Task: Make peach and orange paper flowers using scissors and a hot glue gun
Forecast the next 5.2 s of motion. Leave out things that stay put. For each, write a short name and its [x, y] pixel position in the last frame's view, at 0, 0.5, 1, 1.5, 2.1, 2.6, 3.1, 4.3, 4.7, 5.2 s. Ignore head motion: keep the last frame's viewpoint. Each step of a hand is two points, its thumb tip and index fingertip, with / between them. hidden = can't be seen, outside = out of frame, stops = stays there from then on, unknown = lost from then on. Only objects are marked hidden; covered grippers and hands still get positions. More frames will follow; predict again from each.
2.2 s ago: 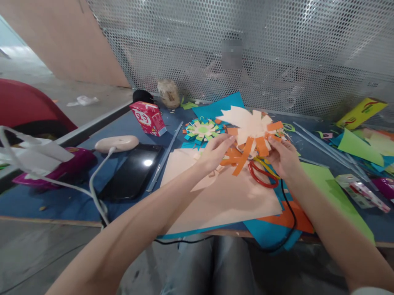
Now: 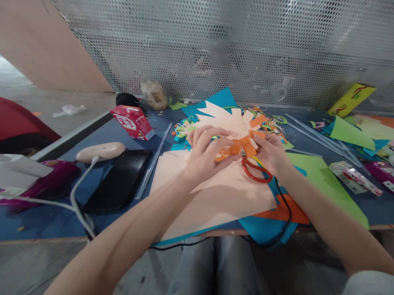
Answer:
peach and orange paper flower: [241, 134] [241, 134] [241, 135] [241, 136] [241, 137] [241, 137] [241, 138] [225, 133] [233, 142] [234, 143]
left hand: [239, 156]/[231, 146] [235, 157]/[239, 147] [236, 158]/[235, 140] [236, 160]/[236, 142] [236, 158]/[237, 145] [235, 157]/[237, 143] [236, 159]/[236, 144] [217, 130]/[205, 115] [227, 137]/[215, 123] [224, 133]/[215, 127]
right hand: [253, 136]/[254, 139] [253, 136]/[253, 138] [253, 137]/[252, 139] [252, 138]/[251, 139] [251, 138]/[250, 140] [252, 138]/[251, 139] [251, 138]/[251, 139] [262, 133]/[252, 139] [240, 150]/[247, 139] [240, 147]/[248, 147]

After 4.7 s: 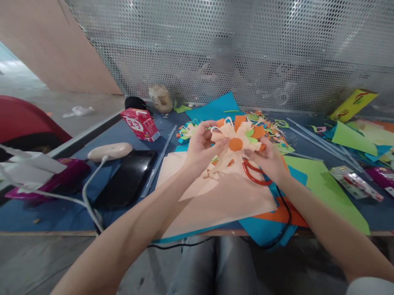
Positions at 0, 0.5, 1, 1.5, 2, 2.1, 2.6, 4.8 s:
peach and orange paper flower: [235, 145] [236, 146] [236, 145] [245, 152] [237, 147] [236, 146] [233, 147] [237, 145]
left hand: [229, 140]/[218, 127] [227, 136]/[218, 130] [230, 140]/[223, 134] [231, 156]/[236, 155] [230, 143]/[226, 134] [229, 141]/[223, 135] [228, 138]/[222, 129] [228, 141]/[219, 131]
right hand: [242, 152]/[249, 142] [242, 149]/[249, 150] [242, 152]/[251, 145] [248, 152]/[248, 147] [243, 153]/[250, 156] stops

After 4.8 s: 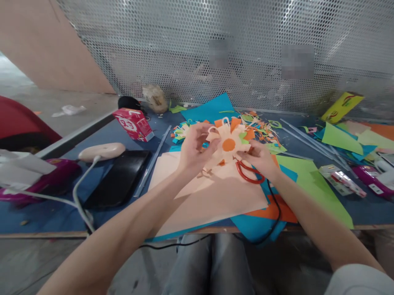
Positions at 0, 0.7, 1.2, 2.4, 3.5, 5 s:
peach and orange paper flower: [228, 145] [224, 150] [227, 150] [231, 150] [228, 153] [234, 151]
left hand: [220, 141]/[212, 131] [209, 128]/[208, 124] [213, 136]/[210, 121] [210, 134]/[206, 124] [211, 129]/[208, 124] [222, 154]/[226, 152]

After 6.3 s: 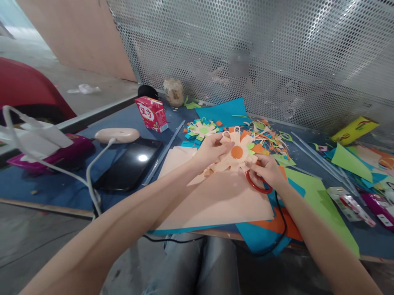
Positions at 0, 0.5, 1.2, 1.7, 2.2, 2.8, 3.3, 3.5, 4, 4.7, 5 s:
peach and orange paper flower: [236, 152] [235, 152] [242, 192] [227, 187] stops
orange paper strip: hidden hidden hidden [234, 133] [228, 131] [231, 132] [231, 133] [232, 134] [217, 125] stops
yellow hot glue gun: hidden [260, 152] [260, 152] [260, 152] [256, 152] [272, 137] [269, 137] [263, 139] [250, 150] [245, 154] [246, 153]
left hand: [236, 144]/[231, 145] [233, 141]/[228, 145] [224, 165]/[233, 157] [228, 143]/[228, 144] [225, 140]/[226, 143] [227, 144]/[228, 144] [230, 143]/[231, 141] [230, 145]/[233, 143] [219, 132]/[217, 134] [222, 135]/[219, 138] [221, 134]/[219, 138]
right hand: [244, 164]/[251, 169] [245, 162]/[249, 164] [253, 179]/[251, 173] [248, 165]/[241, 157] [260, 158]/[268, 165] [271, 148]/[271, 147] [260, 148]/[260, 151] [257, 150]/[253, 153] [250, 161]/[249, 165] [245, 165]/[247, 167] [246, 164]/[248, 166]

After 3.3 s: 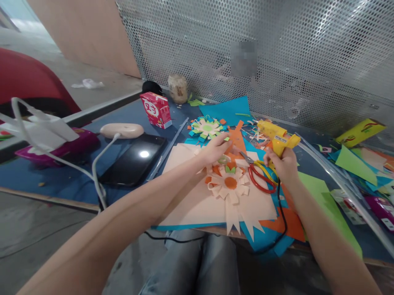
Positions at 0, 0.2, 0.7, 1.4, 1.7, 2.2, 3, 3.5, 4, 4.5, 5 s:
peach and orange paper flower: [230, 185] [230, 185] [230, 185] [230, 185] [230, 185] [230, 185] [230, 185] [230, 185] [230, 185] [230, 185] [239, 172]
orange paper strip: [236, 132] [236, 133] [222, 123] [224, 125] [224, 125] [223, 125] [224, 126] [229, 124] [228, 123] [228, 122] [221, 118]
yellow hot glue gun: [277, 137] [271, 139] [257, 149] [251, 153] [252, 153] [253, 152] [255, 152] [276, 139] [277, 153] [278, 157] [278, 157]
left hand: [235, 142]/[236, 140] [235, 143]/[238, 142] [224, 130]/[222, 132] [226, 133]/[224, 136] [226, 133]/[223, 136] [225, 132]/[222, 136] [226, 133]/[224, 136] [231, 134]/[231, 134] [233, 134]/[230, 132] [233, 135]/[229, 135] [228, 128]/[224, 130]
right hand: [266, 148]/[265, 150] [263, 150]/[258, 153] [255, 160]/[253, 164] [249, 164]/[251, 167] [250, 164]/[253, 165] [252, 162]/[254, 165] [252, 161]/[254, 164] [273, 144]/[275, 152] [279, 152]/[283, 159] [244, 171]/[243, 167] [248, 161]/[252, 160]

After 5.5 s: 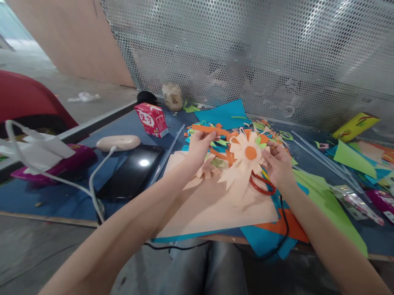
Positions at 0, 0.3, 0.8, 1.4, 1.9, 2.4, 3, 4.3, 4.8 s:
peach and orange paper flower: [250, 154] [255, 147] [253, 149] [253, 150] [252, 150] [253, 150] [253, 150] [250, 151] [250, 152]
orange paper strip: [209, 130] [213, 134] [217, 138] [220, 140] [219, 139] [219, 139] [220, 138] [217, 134] [218, 131]
left hand: [219, 131]/[217, 133] [225, 136]/[224, 137] [229, 139]/[229, 141] [232, 141]/[232, 144] [232, 142]/[233, 144] [232, 143]/[231, 144] [236, 145]/[235, 143] [235, 142]/[232, 141] [235, 140]/[232, 139]
right hand: [262, 150]/[269, 144] [265, 150]/[272, 148] [262, 151]/[270, 149] [262, 151]/[271, 150] [264, 151]/[272, 148] [265, 151]/[274, 149] [266, 151]/[274, 148] [259, 152]/[264, 155] [255, 157]/[264, 159]

